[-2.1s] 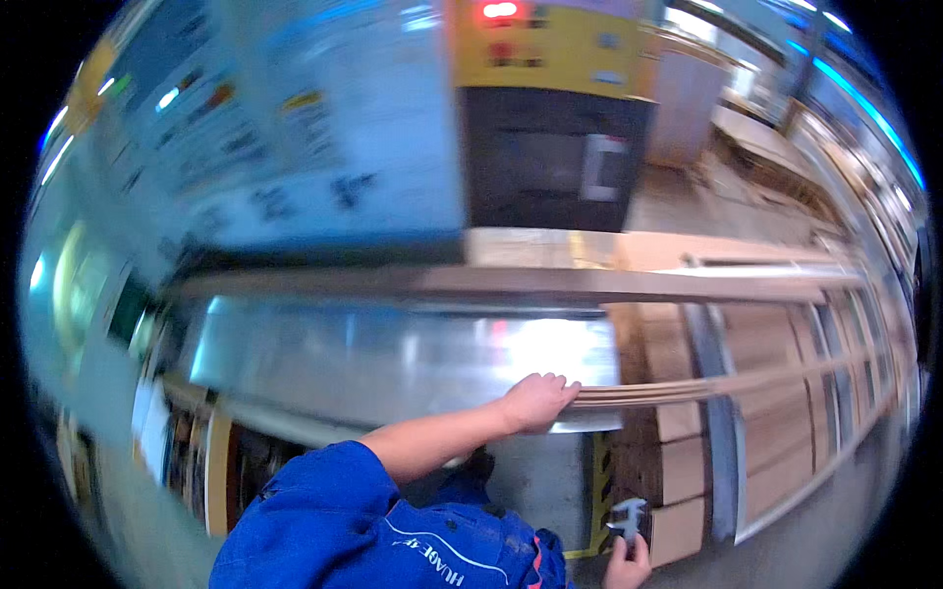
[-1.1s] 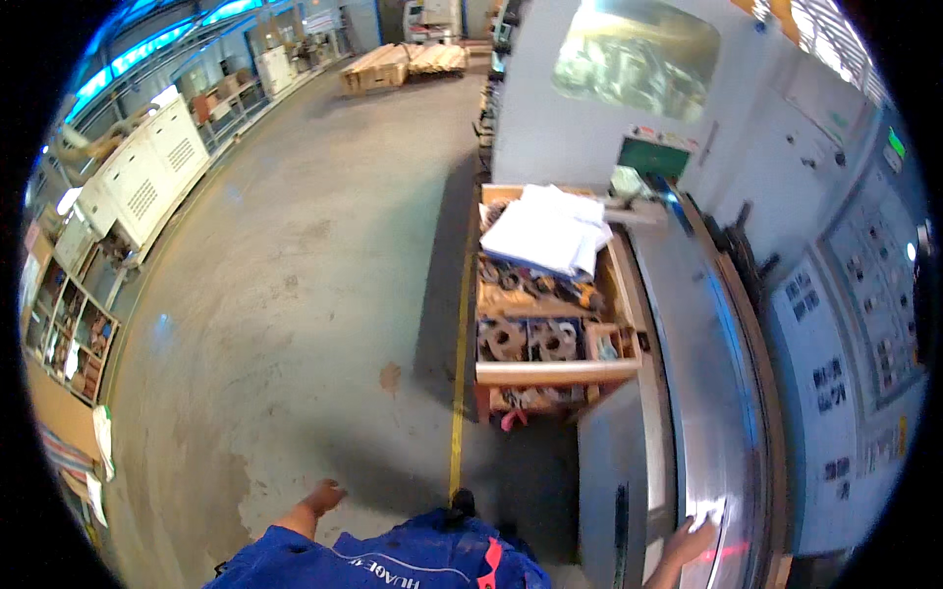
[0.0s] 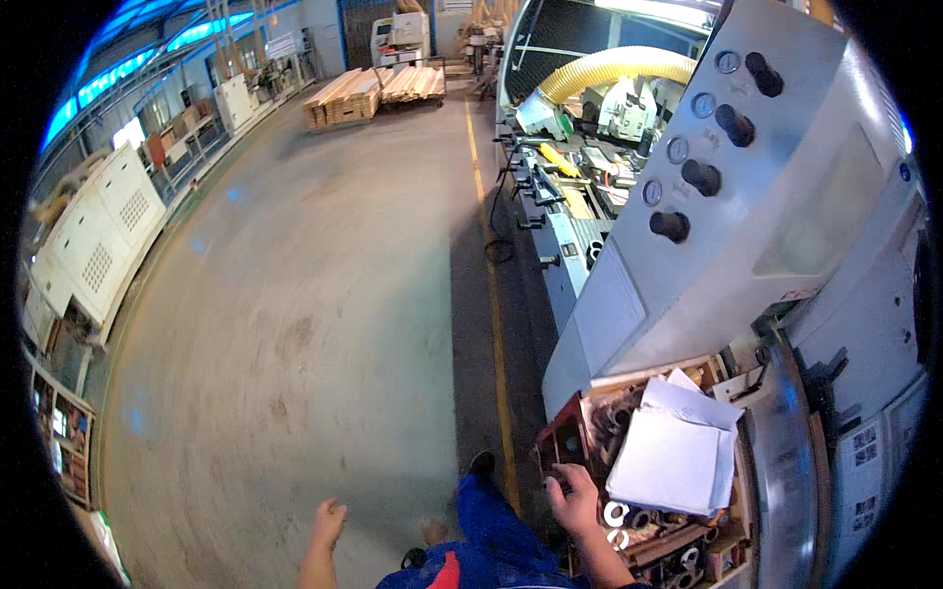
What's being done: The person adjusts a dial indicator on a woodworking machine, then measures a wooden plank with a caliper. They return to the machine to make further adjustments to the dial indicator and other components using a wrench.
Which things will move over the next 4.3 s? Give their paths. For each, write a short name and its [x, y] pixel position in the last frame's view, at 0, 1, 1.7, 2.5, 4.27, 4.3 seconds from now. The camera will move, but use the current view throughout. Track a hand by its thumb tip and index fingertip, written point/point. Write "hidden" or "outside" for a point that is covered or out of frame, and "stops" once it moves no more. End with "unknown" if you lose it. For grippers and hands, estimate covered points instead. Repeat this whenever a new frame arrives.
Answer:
dial indicator on magnetic stand: hidden [584, 151] [596, 162] [605, 175] [725, 181] [726, 183]
left hand: [341, 512]/[332, 506] [429, 203]/[425, 199] [584, 167]/[592, 163] [595, 184]/[594, 185] [555, 130]/[564, 128] [554, 130]/[563, 127]
right hand: [550, 482]/[557, 469] [546, 242]/[554, 242] [609, 182]/[616, 179] [606, 192]/[612, 192] [733, 193]/[739, 184] [734, 195]/[739, 185]

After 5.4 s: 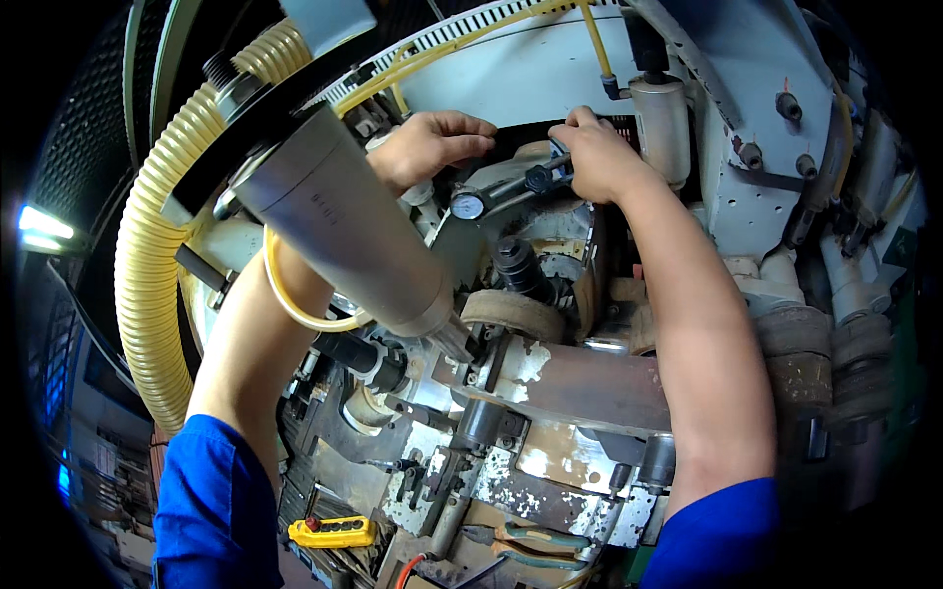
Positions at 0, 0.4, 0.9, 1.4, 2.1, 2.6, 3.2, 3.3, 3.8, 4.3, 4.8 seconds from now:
dial indicator on magnetic stand: [528, 181] [528, 186] [537, 185] [530, 182] [534, 185] [540, 185] [546, 184] [538, 183] [542, 184] [553, 175] [557, 174]
left hand: [486, 140]/[492, 136] [548, 160]/[542, 163] [557, 154]/[554, 169] [464, 174]/[485, 196] [491, 228]/[489, 209] [485, 221]/[489, 209] [524, 156]/[523, 155] [533, 160]/[528, 158] [546, 162]/[546, 147] [559, 152]/[548, 153] [564, 152]/[549, 156]
right hand: [589, 170]/[556, 133] [584, 170]/[551, 136] [589, 166]/[553, 133] [581, 163]/[547, 131] [588, 177]/[586, 132] [586, 184]/[599, 132] [586, 185]/[600, 133] [581, 179]/[592, 138] [581, 179]/[596, 136] [568, 173]/[592, 119] [565, 176]/[589, 117]

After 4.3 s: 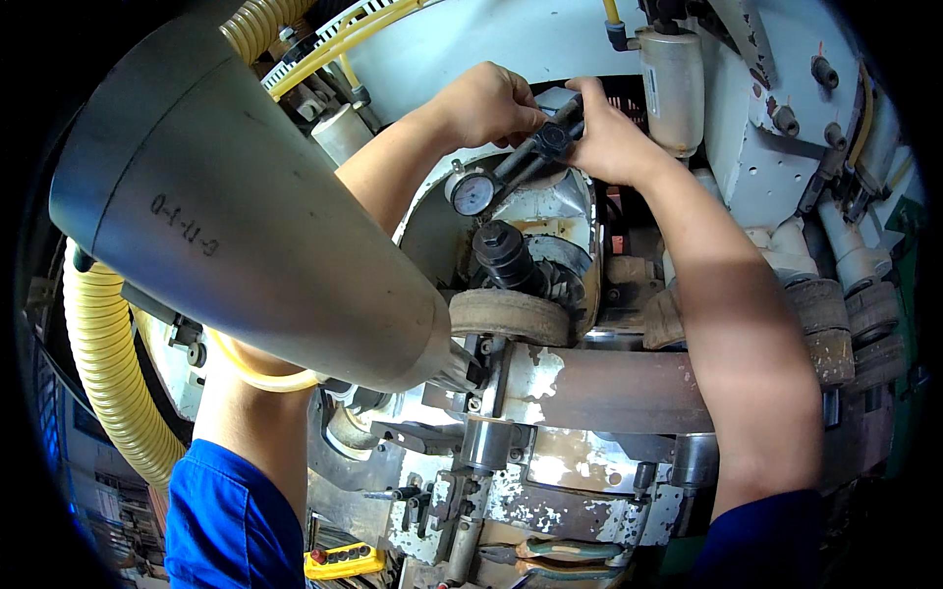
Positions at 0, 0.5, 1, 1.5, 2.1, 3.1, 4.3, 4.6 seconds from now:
left hand: [542, 121]/[529, 124] [549, 121]/[531, 127] [554, 127]/[530, 136] [537, 120]/[543, 143] [479, 170]/[490, 180] [490, 166]/[494, 196] outside/[399, 573] outside/[408, 585]
right hand: [553, 145]/[575, 85] [550, 148]/[570, 83] [557, 113]/[563, 88] [552, 101]/[570, 86] unknown

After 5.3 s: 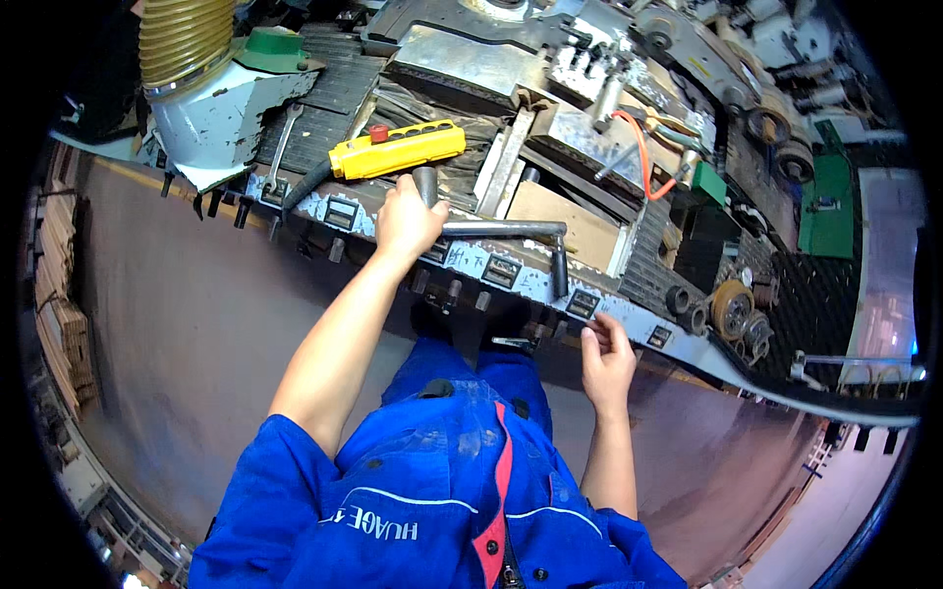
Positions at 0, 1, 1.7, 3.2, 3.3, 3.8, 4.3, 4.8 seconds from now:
metal crank wrench: [494, 228] [502, 372] [489, 370] [417, 349] [421, 351] [381, 357] [426, 365] [434, 361]
left hand: [445, 205]/[407, 186] [474, 317]/[466, 305] [462, 378]/[445, 350] [401, 453]/[370, 427] [369, 430]/[334, 408] [368, 334]/[344, 324] [481, 345]/[450, 337] [498, 327]/[469, 322]
right hand: [587, 331]/[596, 316] [532, 414]/[531, 381] [516, 429]/[520, 375] [740, 164]/[748, 167] stops

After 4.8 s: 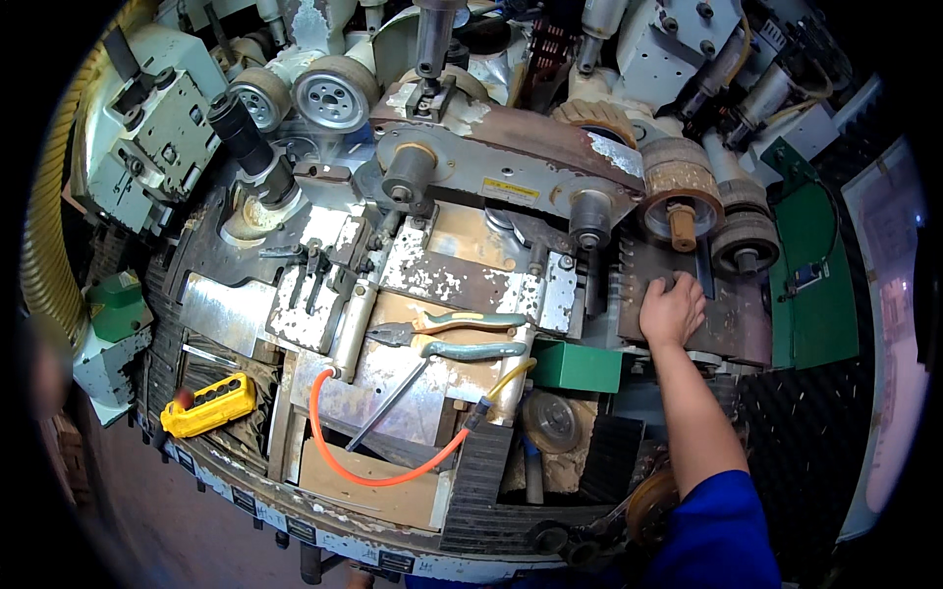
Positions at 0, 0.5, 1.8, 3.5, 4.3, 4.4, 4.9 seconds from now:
metal crank wrench: [330, 564] [338, 567] [347, 578] [349, 578] [361, 573] [365, 574] [357, 569]
left hand: [390, 536]/[368, 526] [395, 528]/[376, 520] [398, 527]/[385, 522] [398, 535]/[393, 533] [407, 574]/[418, 571] [412, 575]/[422, 571] [386, 574]/[389, 565]
right hand: [662, 282]/[679, 276] [661, 283]/[678, 277] [660, 283]/[677, 277] [660, 283]/[677, 276] [656, 271]/[672, 259] [654, 269]/[668, 256] [647, 269]/[659, 260]

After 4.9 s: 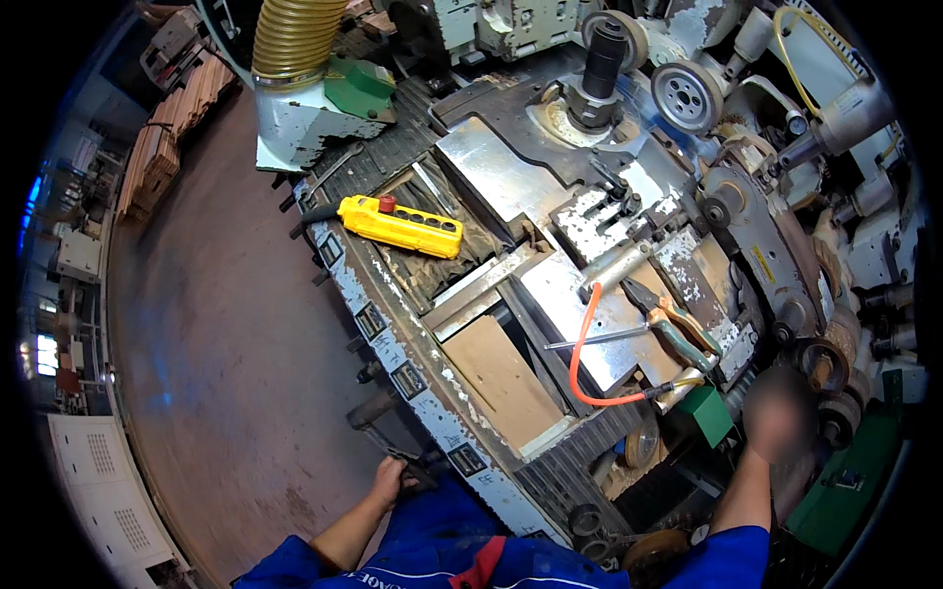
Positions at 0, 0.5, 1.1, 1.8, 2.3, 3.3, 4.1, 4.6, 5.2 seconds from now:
dial indicator on magnetic stand: [825, 144] [825, 144] [825, 144] [825, 144] [825, 144] [788, 134] [864, 219] outside outside
metal crank wrench: [383, 440] [385, 441] [383, 354] [417, 323] [437, 324] [437, 324] [437, 324] [437, 324] hidden
left hand: [402, 461]/[410, 455] [347, 407]/[371, 414] [459, 404]/[429, 374] [470, 357]/[461, 330] [536, 188]/[531, 148] [535, 196]/[529, 150] [538, 191]/[529, 145] [564, 225]/[575, 202] outside
right hand: [777, 384]/[786, 385] [781, 379]/[784, 384] [775, 384]/[787, 377] [774, 401]/[781, 405] [837, 237]/[850, 228] [815, 150]/[815, 134] [845, 229]/[859, 226] outside outside

